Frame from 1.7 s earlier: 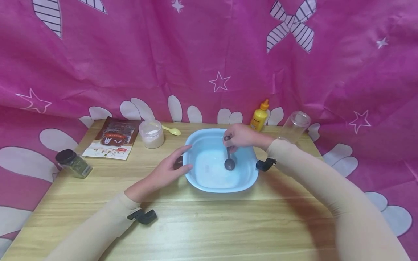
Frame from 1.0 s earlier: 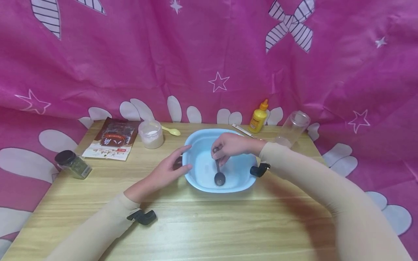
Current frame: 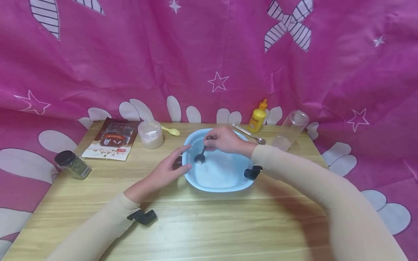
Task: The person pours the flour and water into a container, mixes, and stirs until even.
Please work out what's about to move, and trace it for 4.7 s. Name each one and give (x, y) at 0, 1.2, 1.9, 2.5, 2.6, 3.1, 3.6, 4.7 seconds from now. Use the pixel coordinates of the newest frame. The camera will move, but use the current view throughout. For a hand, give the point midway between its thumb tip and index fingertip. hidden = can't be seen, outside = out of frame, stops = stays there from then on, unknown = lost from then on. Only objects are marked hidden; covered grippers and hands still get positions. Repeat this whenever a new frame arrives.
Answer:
dark brown spoon: (202, 152) (224, 147) (225, 150) (230, 145) (226, 144) (216, 161) (207, 156) (206, 154)
right hand: (199, 145) (216, 139) (220, 140) (222, 137) (219, 136) (208, 148) (204, 146) (202, 146)

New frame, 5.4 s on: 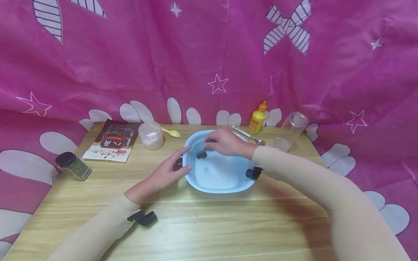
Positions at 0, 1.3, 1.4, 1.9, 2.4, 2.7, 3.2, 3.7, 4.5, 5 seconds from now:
dark brown spoon: (204, 151) (204, 151) (203, 152) (217, 162) (214, 169) (217, 154) (226, 161) (222, 165) (218, 150) (217, 153)
right hand: (200, 146) (200, 144) (199, 146) (208, 151) (208, 156) (211, 147) (217, 149) (214, 151) (212, 140) (210, 143)

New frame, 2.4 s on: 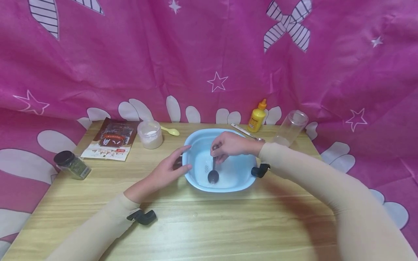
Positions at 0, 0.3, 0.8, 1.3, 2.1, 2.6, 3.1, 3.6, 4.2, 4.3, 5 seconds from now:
dark brown spoon: (214, 167) (217, 153) (226, 159) (222, 163) (217, 149) (217, 152) (225, 162) (219, 162) (215, 162) (219, 165) (211, 171)
right hand: (208, 155) (211, 145) (216, 148) (214, 150) (212, 139) (209, 141) (215, 148) (211, 148) (209, 149) (212, 152) (203, 159)

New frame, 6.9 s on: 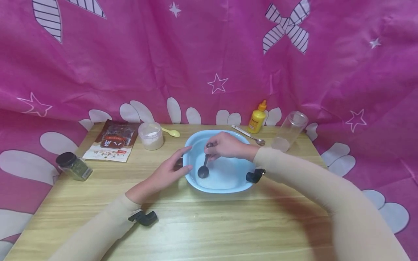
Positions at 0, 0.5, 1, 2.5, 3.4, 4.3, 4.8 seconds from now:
dark brown spoon: (205, 164) (219, 160) (219, 147) (218, 166) (229, 153) (220, 148) (217, 169)
right hand: (202, 153) (210, 149) (210, 140) (211, 155) (219, 147) (212, 143) (211, 158)

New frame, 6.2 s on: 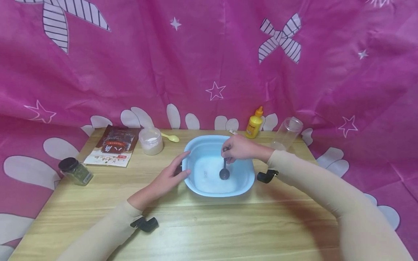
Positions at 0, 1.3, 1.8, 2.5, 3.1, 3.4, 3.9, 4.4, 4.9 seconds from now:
dark brown spoon: (225, 166) (214, 154) (228, 168) (211, 156) (217, 171) (226, 156) (214, 166) (214, 175) (216, 171)
right hand: (218, 157) (211, 149) (220, 158) (209, 151) (213, 159) (218, 149) (210, 156) (208, 162) (208, 159)

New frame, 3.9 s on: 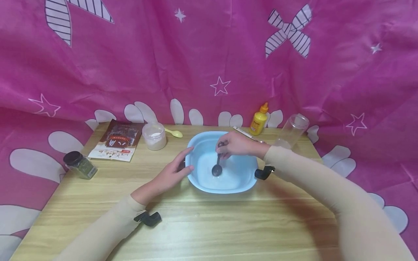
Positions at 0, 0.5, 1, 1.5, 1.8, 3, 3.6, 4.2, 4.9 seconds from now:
dark brown spoon: (218, 162) (218, 172) (220, 168) (220, 160) (205, 172) (223, 154) (220, 165) (208, 150) (233, 155)
right hand: (214, 153) (211, 159) (212, 156) (212, 152) (200, 161) (216, 145) (213, 152) (206, 142) (222, 146)

